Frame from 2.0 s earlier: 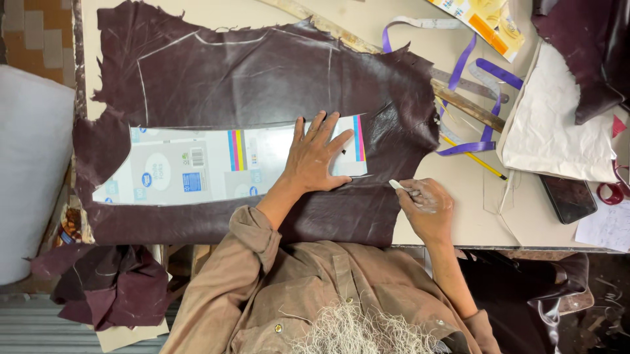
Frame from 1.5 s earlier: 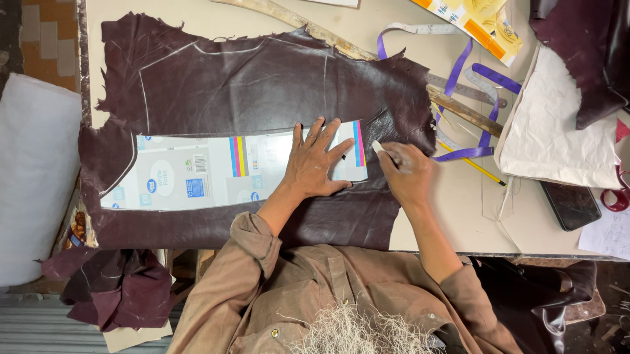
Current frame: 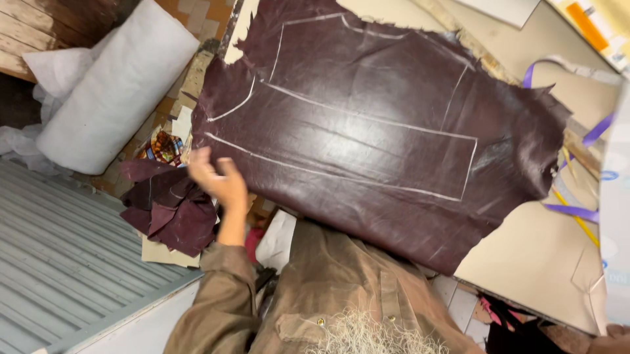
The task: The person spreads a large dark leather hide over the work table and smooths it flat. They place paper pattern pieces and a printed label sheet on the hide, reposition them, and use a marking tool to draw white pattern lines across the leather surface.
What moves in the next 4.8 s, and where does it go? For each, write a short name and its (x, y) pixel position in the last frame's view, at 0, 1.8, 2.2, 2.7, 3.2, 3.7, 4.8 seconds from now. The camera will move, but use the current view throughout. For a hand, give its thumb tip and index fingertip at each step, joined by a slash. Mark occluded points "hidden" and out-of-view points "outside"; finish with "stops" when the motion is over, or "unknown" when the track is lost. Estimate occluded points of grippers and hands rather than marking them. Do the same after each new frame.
dark burgundy leather hide: (364, 143) (317, 110) (347, 41) (406, 91) (390, 112) (394, 80) (394, 80)
left hand: (229, 157)/(210, 144) (139, 74)/(136, 49) outside (241, 134)/(240, 125) (227, 154)/(215, 121) (434, 221)/(446, 177) (301, 107)/(302, 72)

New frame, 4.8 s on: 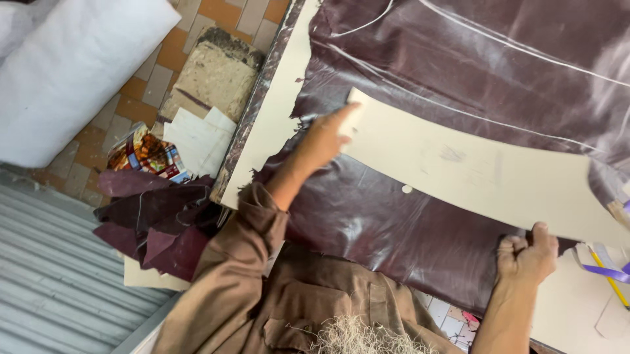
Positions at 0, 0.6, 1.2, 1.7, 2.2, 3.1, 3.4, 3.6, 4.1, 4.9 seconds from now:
beige cardboard pattern piece: (472, 172) (435, 143) (418, 136) (438, 139) (413, 130) (440, 138) (439, 139) (440, 138) (432, 136) (437, 144)
curved wooden ruler: (629, 233) (629, 233) (629, 233) (629, 233) outside hidden hidden hidden outside outside
purple and white measuring tape: (605, 267) (605, 267) (605, 267) (605, 267) outside outside outside stops
yellow pencil: (610, 278) (610, 278) (610, 278) (610, 278) (607, 252) hidden hidden hidden outside outside
left hand: (352, 141)/(358, 104) (347, 106)/(350, 71) (373, 112)/(360, 71) (370, 107)/(359, 70) (372, 109)/(360, 72) (373, 104)/(361, 65) (372, 104)/(361, 65) (371, 105)/(359, 66) (371, 103)/(358, 65) (368, 114)/(353, 74)
right hand: (538, 221)/(541, 226) (510, 209)/(535, 207) (564, 207)/(574, 214) (587, 229)/(593, 212) (577, 237)/(619, 225) unknown

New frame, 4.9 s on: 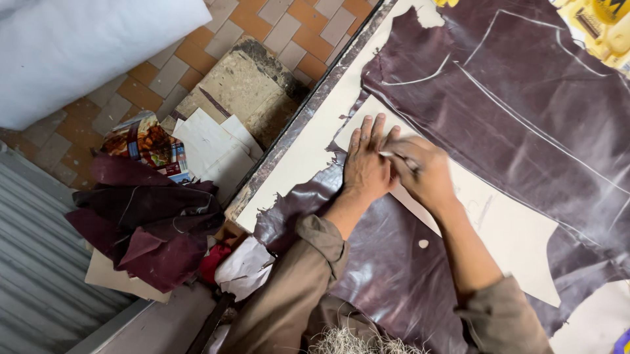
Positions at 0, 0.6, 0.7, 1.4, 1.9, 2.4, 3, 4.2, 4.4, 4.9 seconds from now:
white marking chalk: (387, 154) (437, 200) (445, 207) (496, 254) (500, 262) (404, 124) (410, 132) (561, 234) (556, 239) (549, 293)
left hand: (399, 166)/(393, 126) (403, 168)/(390, 152) (403, 165)/(390, 142) (402, 165)/(398, 128) (403, 166)/(398, 129) (403, 168)/(384, 124) (407, 172)/(386, 125) (394, 167)/(375, 122) stops
right hand: (397, 162)/(392, 152) (362, 129)/(345, 121) (368, 115)/(355, 109) (496, 256)/(500, 253) (499, 265)/(504, 263) (409, 131)/(408, 123) (409, 135)/(408, 127) (562, 239)/(564, 233) (557, 245)/(559, 239) (556, 302)/(559, 293)

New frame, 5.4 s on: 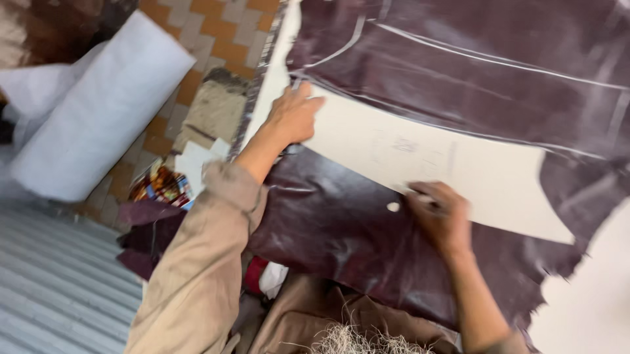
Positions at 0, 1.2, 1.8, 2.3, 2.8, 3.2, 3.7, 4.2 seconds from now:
beige cardboard pattern piece: (423, 162) (423, 162) (423, 162) (435, 155) (178, 119) (178, 177) (182, 166) (177, 164)
white marking chalk: (407, 189) (503, 230) (580, 241) (530, 277) (484, 309) (470, 329) outside hidden
left hand: (321, 120)/(324, 97) (327, 105)/(305, 101) (324, 110)/(324, 94) (325, 108)/(331, 86) (165, 173)/(152, 160) (203, 214)/(200, 212) (228, 212)/(230, 217) (242, 150)/(229, 146)
right hand: (415, 196)/(416, 186) (513, 237)/(508, 229) (579, 252)/(587, 243) unknown

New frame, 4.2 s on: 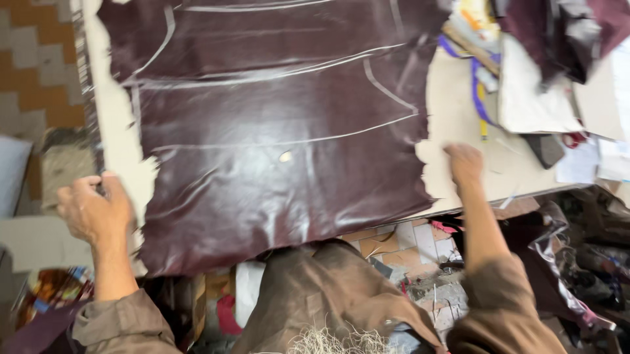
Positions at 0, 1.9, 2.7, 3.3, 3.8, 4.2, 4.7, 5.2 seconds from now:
yellow printed label pattern piece: (474, 18) (379, 42) (322, 190) (294, 195) (258, 187) (254, 185) (249, 184) (240, 185)
left hand: (108, 182)/(90, 185) (201, 180)/(158, 160) (268, 228)/(248, 201) (268, 226)/(242, 200) (228, 211)/(204, 186) (219, 205)/(196, 179) stops
right hand: (449, 142)/(449, 145) (434, 132)/(428, 117) (402, 208)/(409, 188) (373, 209)/(374, 189) (343, 211)/(344, 194) (336, 211)/(337, 195) (338, 212)/(339, 198) (299, 199)/(287, 191)

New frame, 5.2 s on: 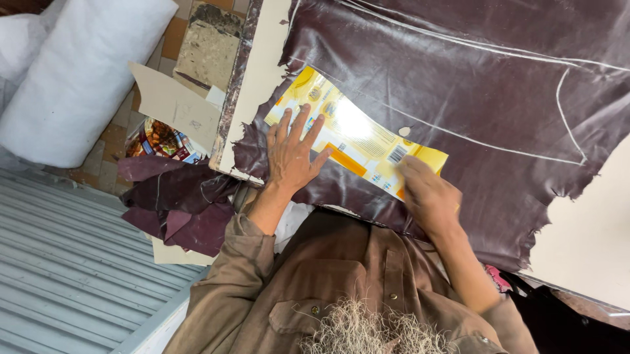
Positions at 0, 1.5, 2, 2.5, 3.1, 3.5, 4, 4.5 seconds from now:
yellow printed label pattern piece: (354, 138) (367, 148) (370, 149) (372, 149) (368, 152) (367, 150) (373, 150) (377, 158)
left hand: (327, 150)/(320, 117) (341, 128)/(338, 91) (348, 133)/(341, 92) (349, 134)/(341, 93) (349, 134)/(340, 95) (348, 134)/(340, 95) (349, 134)/(342, 93) (316, 124)/(307, 91)
right hand: (405, 181)/(399, 168) (363, 169)/(369, 152) (421, 205)/(437, 197) (379, 218)/(386, 210) (504, 266)/(509, 274) (501, 270)/(494, 274) (469, 244)/(488, 242) (393, 194)/(415, 150)

